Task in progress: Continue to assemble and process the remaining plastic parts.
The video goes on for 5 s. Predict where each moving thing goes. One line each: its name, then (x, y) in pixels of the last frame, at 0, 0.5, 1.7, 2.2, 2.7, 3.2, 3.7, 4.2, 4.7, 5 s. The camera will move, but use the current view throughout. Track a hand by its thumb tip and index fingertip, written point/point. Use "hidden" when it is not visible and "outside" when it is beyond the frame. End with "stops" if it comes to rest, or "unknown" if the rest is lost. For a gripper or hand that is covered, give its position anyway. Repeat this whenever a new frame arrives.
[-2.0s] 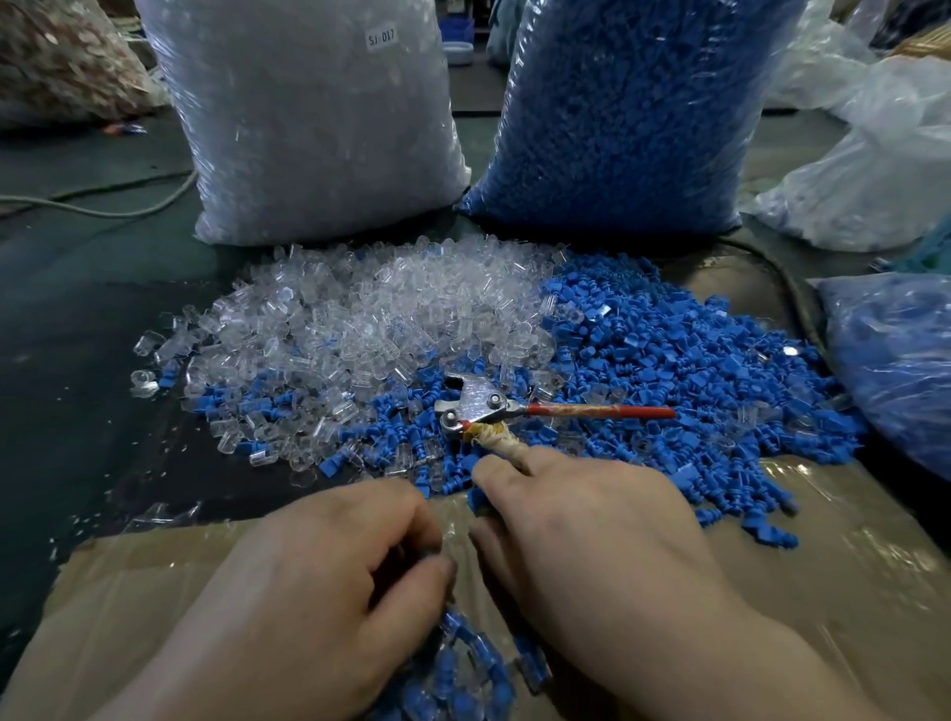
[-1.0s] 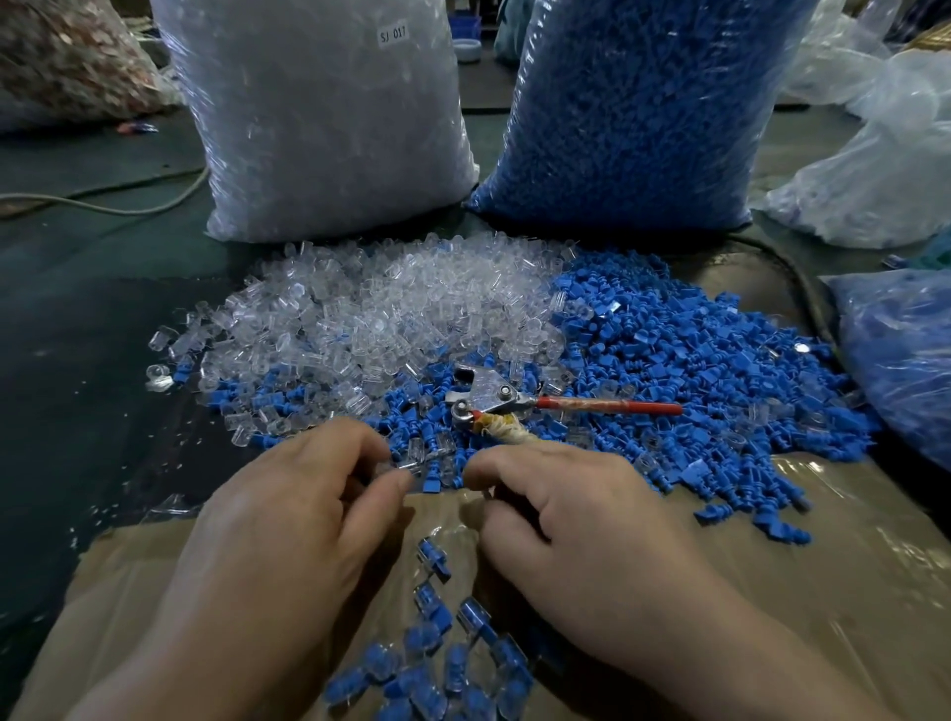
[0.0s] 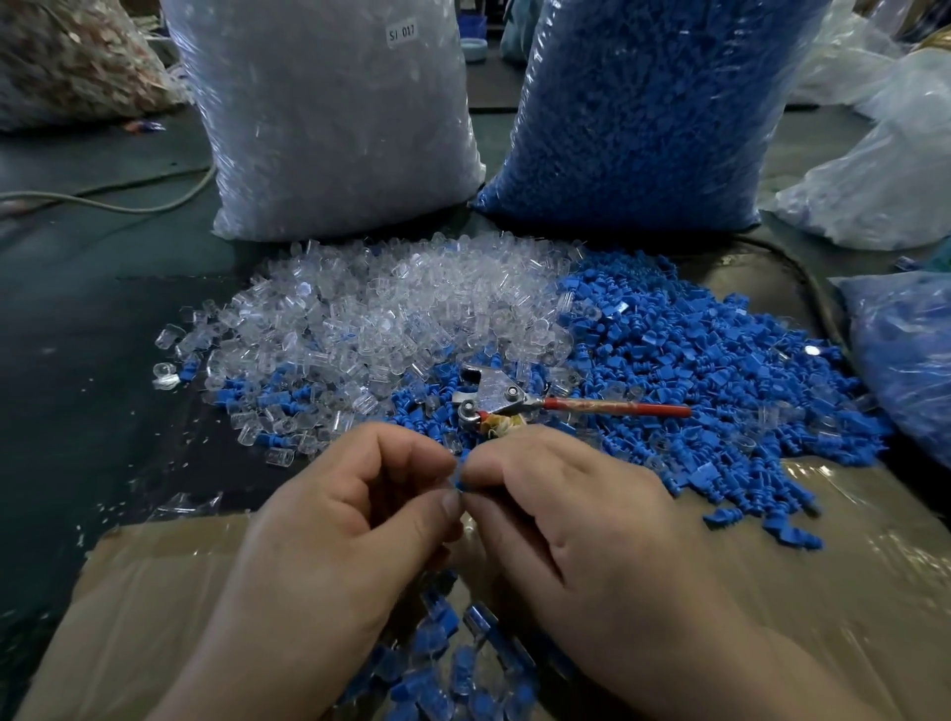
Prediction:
pliers with red and yellow-taped handles: (528, 407) (528, 407) (484, 438) (489, 441) (523, 416) (525, 408) stops
small blue plastic insert: (458, 479) (436, 475) (384, 431) (389, 433) (438, 477) (477, 473) (472, 498) hidden hidden hidden
small clear plastic cap: (450, 483) (427, 478) hidden hidden hidden hidden hidden hidden hidden hidden
left hand: (463, 518)/(457, 463) (448, 503)/(426, 449) (377, 457)/(380, 432) (377, 461)/(382, 435) (439, 479)/(441, 456) (469, 501)/(479, 467) (479, 494)/(470, 500) (487, 564)/(467, 558) (436, 480)/(425, 446) (428, 515)/(430, 484)
right hand: (465, 488)/(455, 483) (484, 492)/(478, 386) (519, 510)/(506, 412) (515, 515)/(496, 437) (532, 468)/(553, 402) (485, 475)/(490, 491) (468, 524)/(477, 571) (459, 535)/(442, 511) (460, 501)/(458, 445) (435, 528)/(436, 471)

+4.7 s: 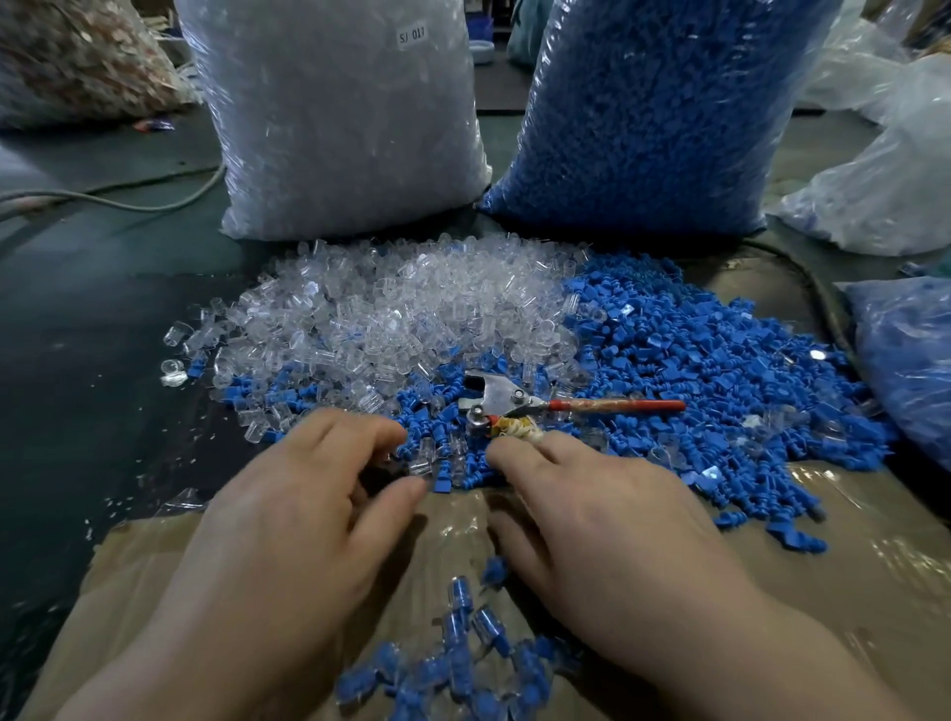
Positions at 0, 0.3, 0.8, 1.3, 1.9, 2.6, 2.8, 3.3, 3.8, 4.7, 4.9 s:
small blue plastic insert: hidden hidden hidden hidden hidden hidden (474, 454) (463, 470) (457, 486) (419, 459) (420, 462)
small clear plastic cap: hidden hidden hidden (429, 466) (426, 456) (435, 457) (439, 461) (449, 470) (452, 488) (410, 465) (412, 467)
left hand: (443, 477)/(432, 444) (434, 513)/(436, 483) (436, 500)/(451, 467) (446, 474)/(441, 454) (452, 478)/(420, 443) (439, 453)/(422, 453) (410, 453)/(410, 462) (449, 509)/(447, 470) (499, 520)/(460, 487) (415, 500)/(411, 471) (419, 502)/(410, 469)
right hand: (467, 499)/(465, 444) (442, 526)/(443, 470) (439, 504)/(451, 465) (428, 506)/(442, 485) (464, 486)/(483, 478) (494, 455)/(468, 445) (486, 464)/(472, 461) (481, 464)/(465, 460) (462, 509)/(459, 476) (531, 456)/(541, 376) (543, 445)/(542, 378)

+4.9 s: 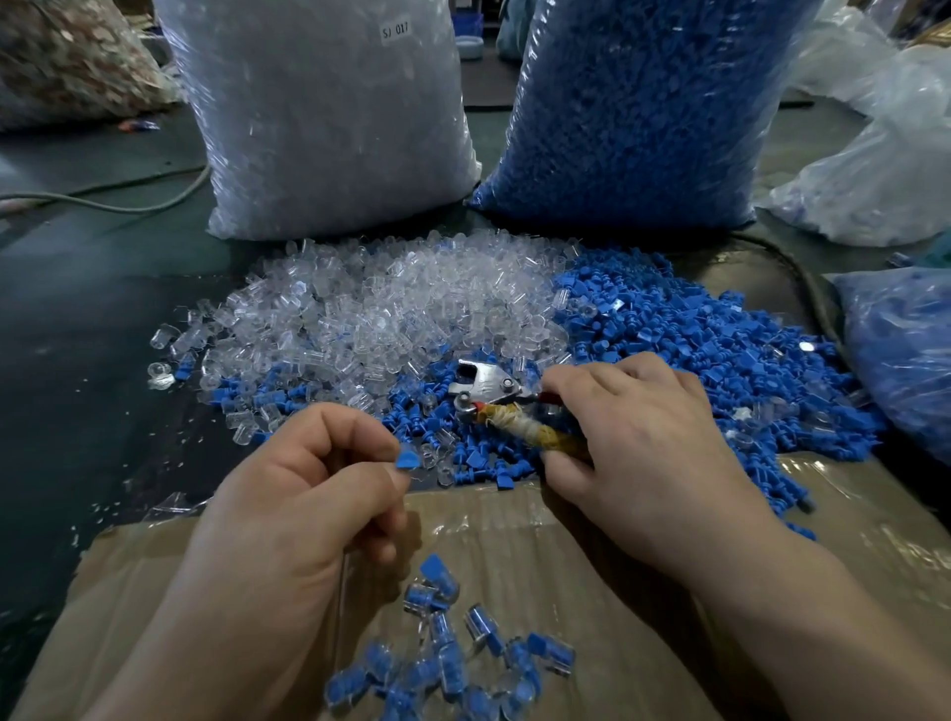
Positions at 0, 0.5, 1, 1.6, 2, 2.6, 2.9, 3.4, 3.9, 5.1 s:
pliers with red and yellow-taped handles: (522, 404) (513, 418) (498, 449) (520, 436) (536, 413) (530, 405) stops
small blue plastic insert: (407, 461) (398, 441) (405, 443) (382, 437) (434, 474) (445, 475) (471, 498) hidden hidden hidden
small clear plastic cap: (398, 467) (391, 448) (398, 458) (374, 443) hidden hidden hidden hidden hidden hidden
left hand: (406, 501)/(397, 468) (400, 453)/(387, 437) (391, 473)/(396, 433) (376, 441)/(372, 432) (415, 482)/(424, 457) (428, 452)/(433, 474) (468, 512)/(458, 496) (469, 570)/(455, 563) (434, 503)/(448, 435) (449, 511)/(420, 501)
right hand: (533, 441)/(531, 375) (541, 482)/(532, 395) (526, 512)/(508, 416) (528, 493)/(533, 405) (528, 454)/(540, 391) (468, 471)/(479, 489) (462, 504)/(482, 558) (466, 498)/(477, 478) (447, 492)/(443, 442) (440, 490)/(457, 484)

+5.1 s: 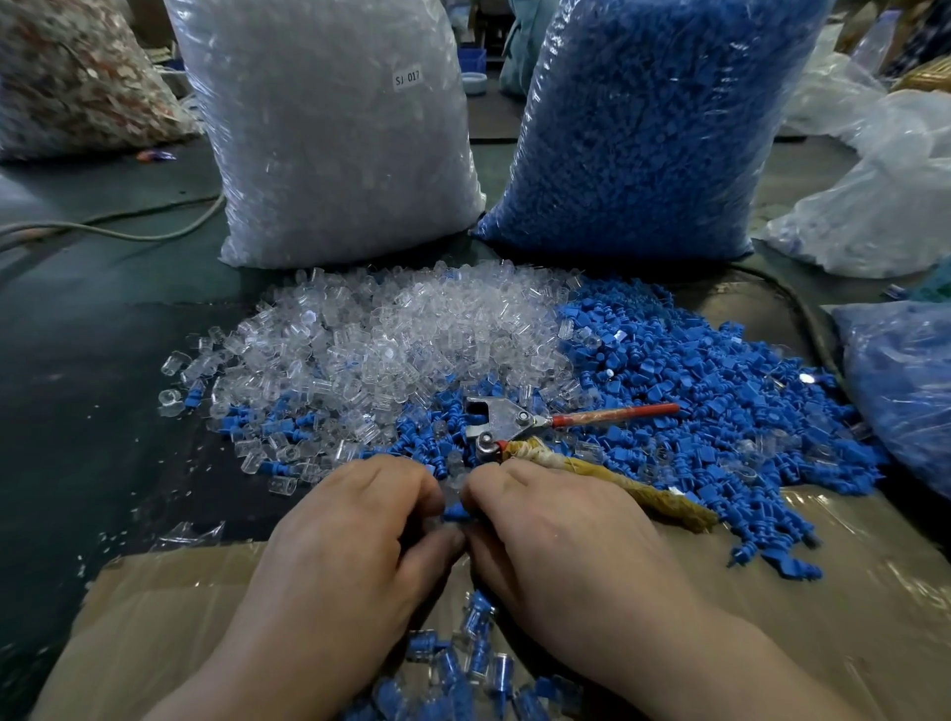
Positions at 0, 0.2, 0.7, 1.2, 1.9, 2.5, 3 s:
pliers with red and yellow-taped handles: (536, 431) (536, 431) (536, 431) (536, 431) (536, 431) (536, 431) (542, 413)
small blue plastic insert: (456, 511) (468, 503) (461, 490) (465, 505) (450, 501) (438, 498) (417, 475)
small clear plastic cap: hidden (443, 495) (446, 491) (457, 511) (441, 506) (428, 502) (408, 481)
left hand: (459, 543)/(431, 534) (442, 513)/(431, 507) (429, 516)/(437, 482) (462, 510)/(444, 498) (481, 546)/(462, 501) (434, 532)/(429, 490) (409, 504)/(406, 474)
right hand: (451, 523)/(469, 518) (461, 506)/(460, 497) (455, 515)/(452, 480) (474, 506)/(450, 468) (461, 526)/(440, 486) (531, 478)/(560, 366) (541, 450)/(561, 394)

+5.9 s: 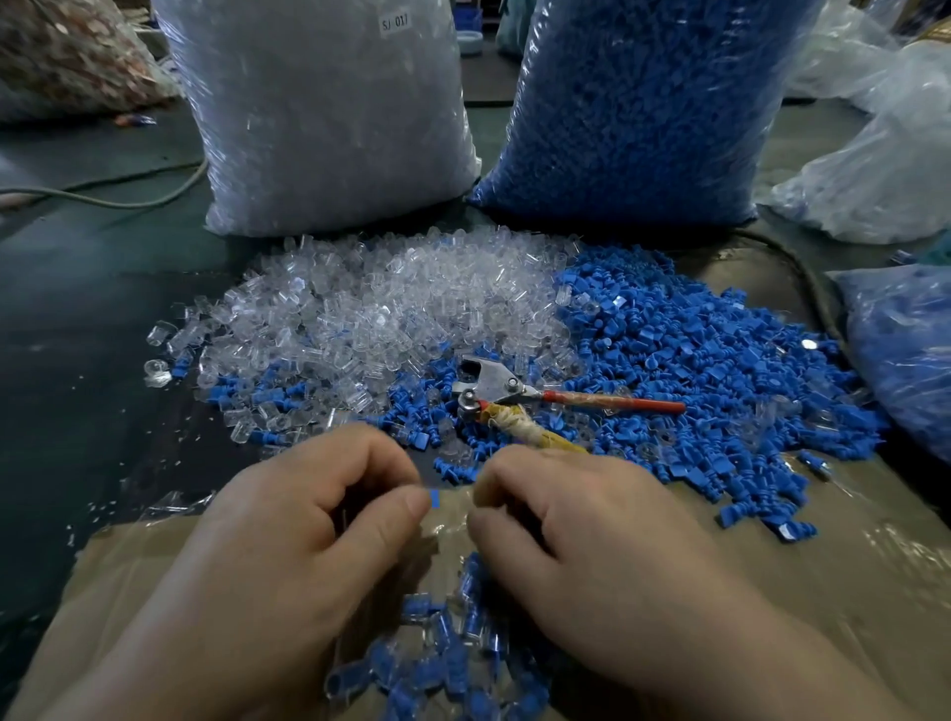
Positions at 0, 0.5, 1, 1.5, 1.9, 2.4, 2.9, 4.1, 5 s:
small blue plastic insert: hidden hidden hidden hidden hidden hidden hidden (456, 457) (428, 467)
small clear plastic cap: hidden hidden hidden (415, 458) (379, 432) (381, 421) (352, 414) (448, 468) (421, 473)
left hand: (454, 507)/(440, 496) (400, 444)/(376, 423) (426, 486)/(420, 416) (406, 478)/(426, 463) (393, 455)/(391, 404) (383, 441)/(382, 399) (324, 423)/(325, 392) (449, 501)/(444, 442) (423, 491)/(419, 456)
right hand: (456, 498)/(480, 503) (448, 507)/(453, 481) (465, 491)/(462, 469) (466, 460)/(465, 462) (476, 445)/(473, 458) (472, 452)/(456, 419) (478, 495)/(467, 476) (474, 464)/(457, 446) (530, 458)/(559, 347)

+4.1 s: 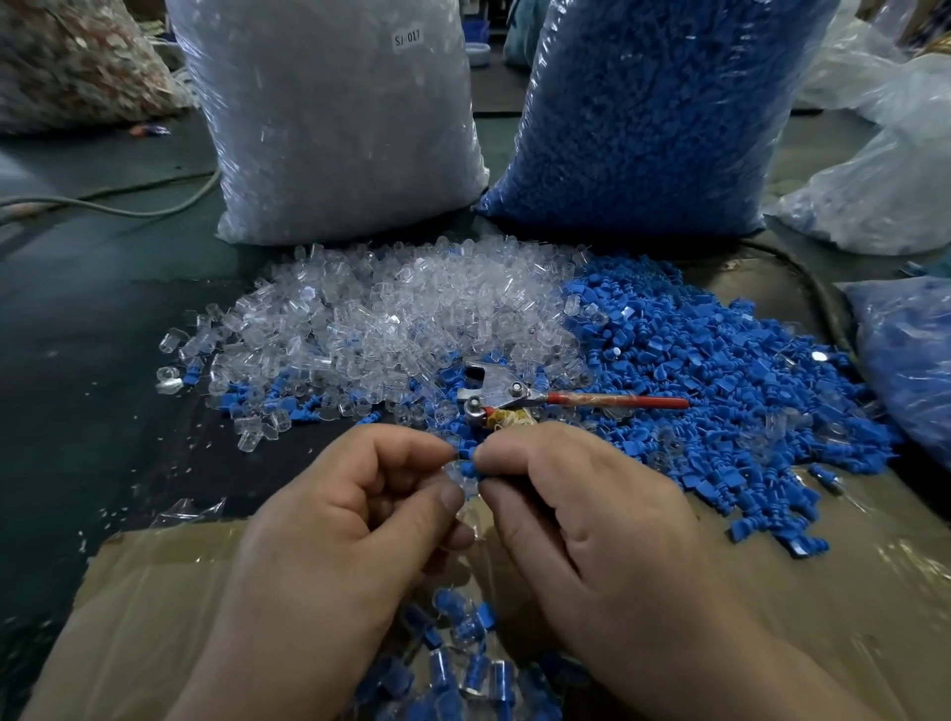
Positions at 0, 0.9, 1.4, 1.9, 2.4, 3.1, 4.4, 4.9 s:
pliers with red and yellow-taped handles: (530, 403) (531, 403) (536, 372) (490, 436) (494, 440) (530, 409) stops
small blue plastic insert: (467, 468) (437, 477) (428, 465) (383, 431) (386, 435) (445, 497) (492, 545) hidden
small clear plastic cap: (458, 479) (430, 483) (420, 471) hidden hidden (437, 504) (479, 539) hidden
left hand: (460, 513)/(454, 452) (432, 501)/(429, 466) (432, 488)/(421, 462) (376, 467)/(379, 429) (386, 460)/(376, 424) (434, 513)/(442, 480) (492, 538)/(485, 538) (461, 567)/(429, 573)
right hand: (484, 475)/(468, 457) (539, 469)/(568, 357) (561, 417)/(568, 356) (532, 508)/(510, 402) (528, 513)/(515, 426) (535, 454)/(563, 383) (502, 534)/(514, 589) (448, 532)/(463, 479)

